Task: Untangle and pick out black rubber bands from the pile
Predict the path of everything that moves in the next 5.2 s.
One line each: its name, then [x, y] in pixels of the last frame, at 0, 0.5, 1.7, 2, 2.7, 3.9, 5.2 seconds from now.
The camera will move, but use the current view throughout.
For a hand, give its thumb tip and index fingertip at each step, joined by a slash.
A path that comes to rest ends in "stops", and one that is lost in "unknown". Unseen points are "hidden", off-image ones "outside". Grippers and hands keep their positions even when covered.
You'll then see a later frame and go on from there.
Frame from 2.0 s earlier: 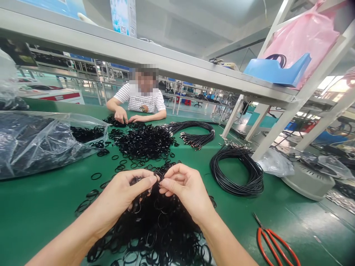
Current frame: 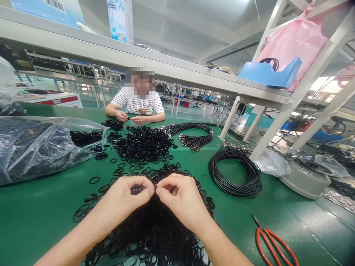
small bunch of black rubber bands: [139, 190] [142, 190] [147, 189] [138, 191] [145, 187] [143, 189] [142, 190]
left hand: [155, 190]/[153, 199] [154, 190]/[153, 198] [155, 173]/[161, 187] [154, 174]/[152, 178] [162, 180]/[160, 186] [162, 185]/[158, 190] [160, 186]/[159, 193]
right hand: [161, 189]/[155, 192] [163, 191]/[152, 188] [155, 190]/[150, 191] [169, 177]/[166, 175] [166, 178]/[162, 175] [163, 182]/[160, 182] [164, 186]/[156, 189]

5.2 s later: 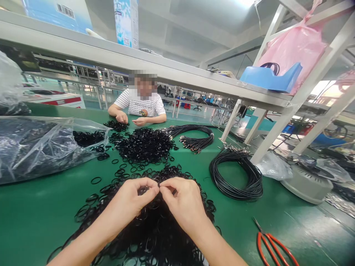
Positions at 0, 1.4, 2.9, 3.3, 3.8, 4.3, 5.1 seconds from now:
small bunch of black rubber bands: [144, 191] [143, 189] [151, 186] [149, 185] [144, 187] [141, 188] [143, 191]
left hand: [162, 187]/[160, 194] [159, 187]/[159, 193] [164, 183]/[162, 184] [161, 181]/[155, 190] [163, 180]/[159, 186] [159, 178]/[155, 191] [164, 184]/[157, 195]
right hand: [166, 187]/[158, 190] [162, 190]/[161, 191] [168, 184]/[162, 180] [167, 180]/[165, 177] [171, 179]/[167, 176] [183, 173]/[175, 170] [182, 173]/[173, 169]

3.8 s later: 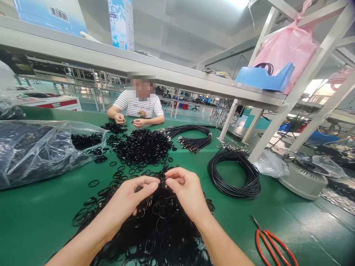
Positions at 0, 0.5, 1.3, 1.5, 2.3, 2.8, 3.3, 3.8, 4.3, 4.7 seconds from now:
small bunch of black rubber bands: [142, 189] [139, 190] [141, 193] [143, 190] [155, 183] [153, 184] [142, 193] [144, 197] [140, 198] [138, 195]
left hand: [161, 182]/[157, 187] [157, 180]/[153, 193] [161, 185]/[155, 197] [160, 183]/[159, 189] [160, 185]/[158, 180] [157, 182]/[156, 177] [157, 184]/[155, 186] [157, 180]/[160, 179] [154, 177]/[155, 173] [150, 174]/[150, 170]
right hand: [169, 180]/[165, 177] [181, 173]/[172, 171] [179, 174]/[170, 170] [178, 175]/[172, 173] [169, 180]/[163, 178] [166, 184]/[163, 183] [176, 178]/[169, 174] [166, 182]/[159, 184] [168, 181]/[162, 180] [168, 182]/[161, 178]

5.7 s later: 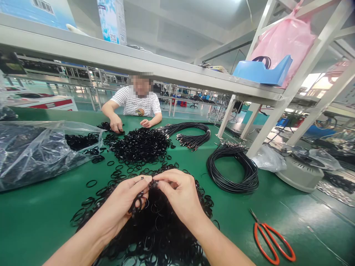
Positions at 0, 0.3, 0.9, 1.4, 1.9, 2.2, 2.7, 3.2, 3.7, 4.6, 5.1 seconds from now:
small bunch of black rubber bands: [142, 195] [138, 195] [144, 190] [144, 184] [142, 191] [144, 187] [136, 187] [141, 186] [142, 191] [141, 192] [139, 195]
left hand: [154, 181]/[147, 190] [151, 177]/[148, 184] [158, 182]/[159, 180] [153, 178]/[152, 174] [154, 178]/[154, 177] [156, 182]/[156, 182] [154, 180]/[151, 189] [158, 182]/[155, 180] [157, 188]/[154, 197] [156, 183]/[151, 190] [149, 174]/[154, 178]
right hand: [162, 181]/[153, 180] [171, 174]/[164, 171] [167, 182]/[154, 179] [171, 185]/[155, 179] [170, 182]/[159, 182] [171, 182]/[162, 180] [172, 181]/[166, 182] [169, 184]/[164, 183] [171, 184]/[163, 186] [172, 181]/[171, 185] [181, 179]/[166, 178]

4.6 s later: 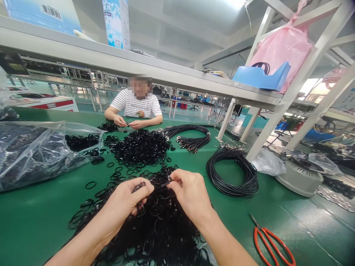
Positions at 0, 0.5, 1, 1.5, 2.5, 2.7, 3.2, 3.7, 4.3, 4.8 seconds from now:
small bunch of black rubber bands: [141, 194] [138, 198] [142, 204] [138, 195] [139, 196] [142, 197] [139, 204] [145, 192] [136, 199] [136, 204]
left hand: [156, 185]/[151, 193] [149, 176]/[154, 180] [152, 177]/[157, 178] [152, 179]/[152, 179] [158, 182]/[150, 194] [161, 185]/[157, 193] [152, 177]/[150, 190] [158, 183]/[156, 188] [152, 178]/[146, 195] [154, 180]/[147, 195]
right hand: [172, 183]/[171, 187] [181, 182]/[166, 181] [157, 193]/[149, 194] [166, 183]/[160, 181] [173, 181]/[164, 182] [171, 182]/[163, 183] [142, 212]/[140, 207] [164, 190]/[157, 182] [172, 178]/[166, 176] [166, 185]/[166, 188]

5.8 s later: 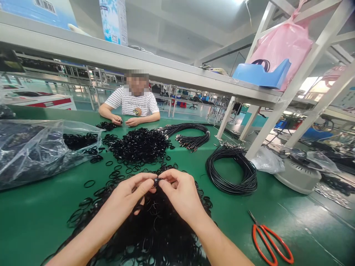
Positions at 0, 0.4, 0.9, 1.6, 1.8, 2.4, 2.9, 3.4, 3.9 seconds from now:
small bunch of black rubber bands: [148, 188] [148, 187] [149, 184] [137, 189] [146, 190] [138, 200] [134, 198] [146, 194] [144, 194]
left hand: [154, 180]/[155, 181] [151, 175]/[151, 191] [157, 183]/[154, 178] [152, 181]/[151, 178] [158, 188]/[157, 182] [155, 182]/[151, 190] [150, 177]/[146, 190] [154, 181]/[158, 184] [155, 182]/[156, 186]
right hand: [163, 182]/[156, 182] [158, 188]/[155, 181] [161, 185]/[160, 176] [166, 182]/[166, 174] [164, 182]/[165, 174] [174, 179]/[165, 175] [176, 179]/[168, 178] [163, 184]/[157, 184] [162, 182]/[159, 180]

